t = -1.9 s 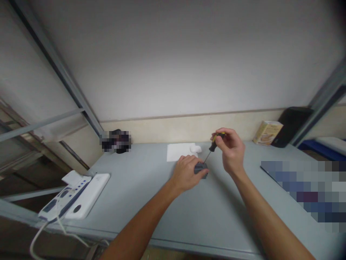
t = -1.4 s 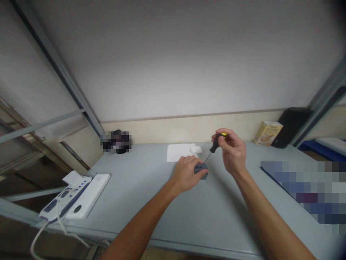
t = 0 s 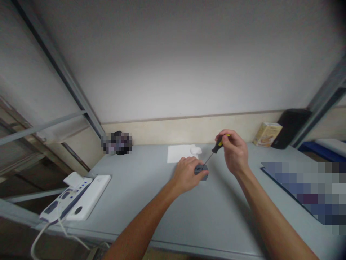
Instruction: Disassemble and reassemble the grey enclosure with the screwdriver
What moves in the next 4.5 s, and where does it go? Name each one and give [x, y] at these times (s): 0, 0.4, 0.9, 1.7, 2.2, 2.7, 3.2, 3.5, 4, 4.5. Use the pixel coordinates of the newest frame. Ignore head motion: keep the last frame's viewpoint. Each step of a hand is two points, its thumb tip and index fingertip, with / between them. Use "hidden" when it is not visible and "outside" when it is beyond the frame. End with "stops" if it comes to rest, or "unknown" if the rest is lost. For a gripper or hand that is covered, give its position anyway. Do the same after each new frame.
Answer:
right hand: [221, 135]/[220, 134] [223, 135]/[221, 137] [221, 136]/[221, 137] [226, 133]/[219, 131] [226, 133]/[220, 132] [229, 133]/[220, 132] [228, 134]/[221, 132] [226, 134]/[221, 133] [221, 135]/[218, 131] [212, 139]/[216, 126]

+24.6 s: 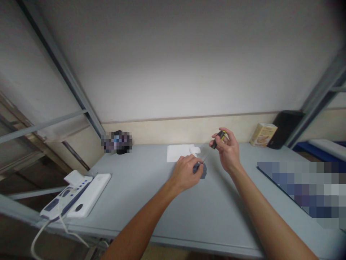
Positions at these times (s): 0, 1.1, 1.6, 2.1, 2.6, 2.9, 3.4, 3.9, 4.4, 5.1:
tiny screw: hidden hidden hidden hidden hidden hidden hidden [202, 165] [202, 163] [185, 159]
left hand: [202, 165]/[203, 165] [201, 165]/[203, 165] [201, 166]/[202, 165] [206, 171]/[202, 166] [207, 170]/[202, 165] unknown
right hand: [215, 137]/[220, 130] [214, 137]/[218, 130] [215, 137]/[220, 130] [216, 137]/[220, 130] [216, 137]/[220, 130] [215, 137]/[219, 130] [214, 137]/[219, 130] [219, 135]/[219, 128] [219, 136]/[220, 130] [218, 138]/[219, 137]

